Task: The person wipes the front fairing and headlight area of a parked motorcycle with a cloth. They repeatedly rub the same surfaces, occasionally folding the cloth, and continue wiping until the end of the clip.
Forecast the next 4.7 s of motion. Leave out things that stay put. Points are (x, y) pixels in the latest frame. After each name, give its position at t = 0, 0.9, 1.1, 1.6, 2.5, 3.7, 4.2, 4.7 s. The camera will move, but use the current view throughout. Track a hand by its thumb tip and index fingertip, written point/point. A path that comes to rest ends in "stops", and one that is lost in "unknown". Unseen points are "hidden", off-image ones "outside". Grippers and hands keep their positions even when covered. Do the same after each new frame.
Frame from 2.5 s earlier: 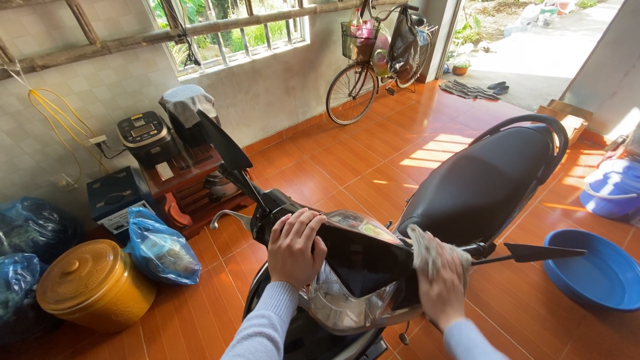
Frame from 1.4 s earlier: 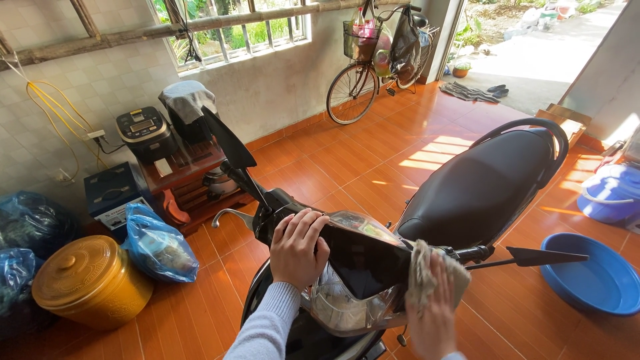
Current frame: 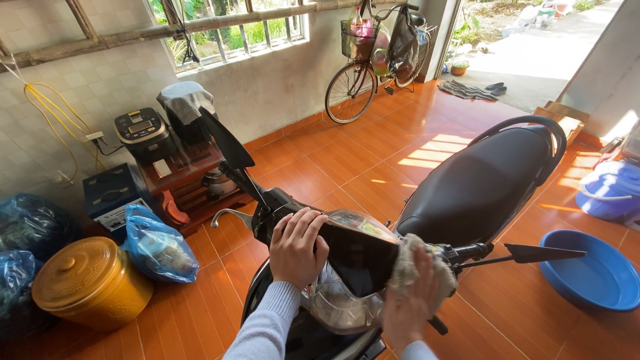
small grey-beige cloth: (422, 268) (460, 241) (447, 227) (408, 245) (410, 248) (374, 242) (361, 259) (369, 267)
right hand: (394, 281)/(415, 247) (493, 233)/(474, 244) (445, 247)/(439, 239) (405, 257)/(404, 237) (385, 242)/(380, 236) (348, 258)/(347, 227) (331, 292)/(329, 254) (352, 295)/(345, 261)

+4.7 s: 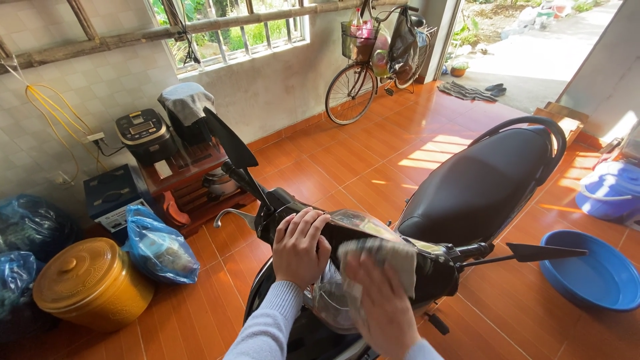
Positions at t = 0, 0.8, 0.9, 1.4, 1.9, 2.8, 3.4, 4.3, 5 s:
small grey-beige cloth: (378, 265) (405, 257) (417, 286) (427, 308) (447, 267) (414, 239) (442, 273) (437, 268) (390, 269)
right hand: (361, 293)/(354, 259) (392, 279)/(393, 245) (399, 305)/(403, 272) (415, 311)/(414, 282) (433, 284)/(432, 254) (421, 240)/(419, 256) (424, 275)/(432, 247) (428, 285)/(450, 258) (359, 289)/(374, 250)

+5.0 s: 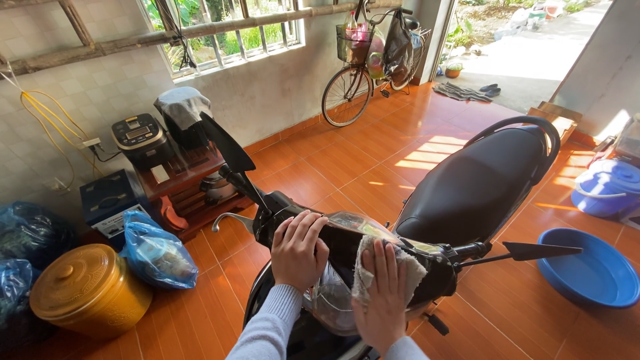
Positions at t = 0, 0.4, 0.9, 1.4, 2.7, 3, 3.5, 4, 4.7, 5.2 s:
small grey-beige cloth: (386, 270) (369, 265) (379, 261) (353, 256) (359, 249) (360, 262) (369, 227) (395, 246) (397, 241) (375, 239)
left hand: (319, 237)/(324, 219) (316, 235)/(322, 218) (316, 236)/(323, 219) (314, 231)/(321, 221) (378, 281)/(373, 248) (350, 250)/(357, 239) (313, 202)/(314, 199) (394, 278)/(385, 230) (395, 278)/(380, 239) (364, 218)/(366, 205)
right hand: (356, 290)/(370, 251) (348, 280)/(357, 246) (348, 284)/(364, 235) (382, 250)/(392, 229) (385, 243)/(373, 238) (372, 277)/(378, 237) (415, 215)/(419, 204) (414, 199)/(409, 190) (423, 198)/(417, 181) (404, 238)/(419, 184)

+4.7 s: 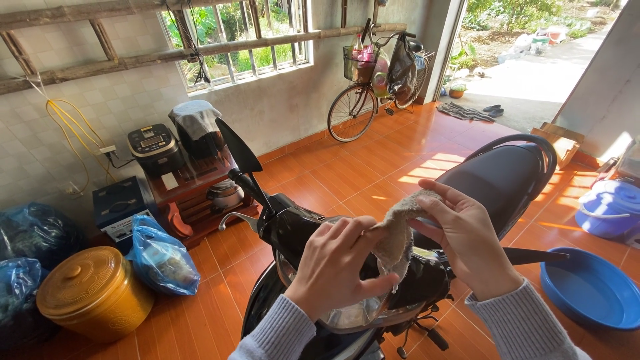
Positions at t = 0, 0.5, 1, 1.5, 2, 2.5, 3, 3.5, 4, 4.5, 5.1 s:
small grey-beige cloth: (398, 235) (378, 234) (362, 244) (355, 251) (367, 234) (372, 230) (342, 260) (380, 266) (384, 265) (382, 267) (375, 235)
left hand: (396, 266)/(382, 231) (368, 211)/(370, 200) (364, 212)/(368, 202) (334, 216)/(337, 209) (338, 199)/(331, 194) (339, 193)/(325, 179) (337, 184)/(337, 188) (356, 249)/(371, 254) (348, 246)/(374, 250) (357, 247)/(358, 235) (343, 237)/(348, 226)
right hand: (422, 196)/(417, 182) (405, 233)/(419, 184) (385, 234)/(376, 213) (405, 225)/(406, 222) (407, 209)/(409, 200) (415, 205)/(425, 181) (376, 267)/(361, 256) (399, 227)/(383, 221) (402, 223)/(388, 220) (405, 230)/(392, 245) (405, 236)/(396, 230)

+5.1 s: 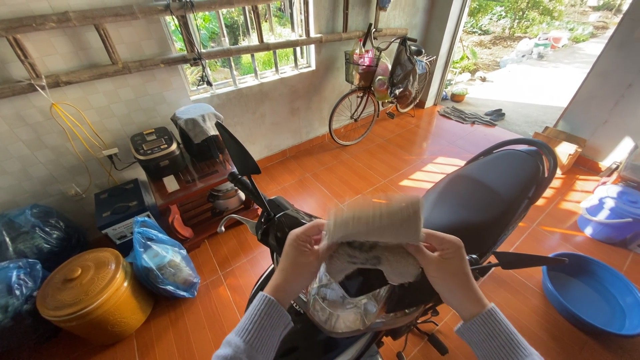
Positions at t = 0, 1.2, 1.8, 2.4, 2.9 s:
small grey-beige cloth: (373, 238) (366, 252) (369, 279) (356, 277) (298, 226)
left hand: (341, 240)/(346, 228) (328, 236)/(336, 242) (362, 250)/(378, 235) (333, 259)/(352, 253) (308, 238)/(309, 207)
right hand: (403, 239)/(394, 233) (405, 232)/(389, 230) (368, 266)/(353, 261) (358, 251)/(353, 241) (376, 290)/(391, 242)

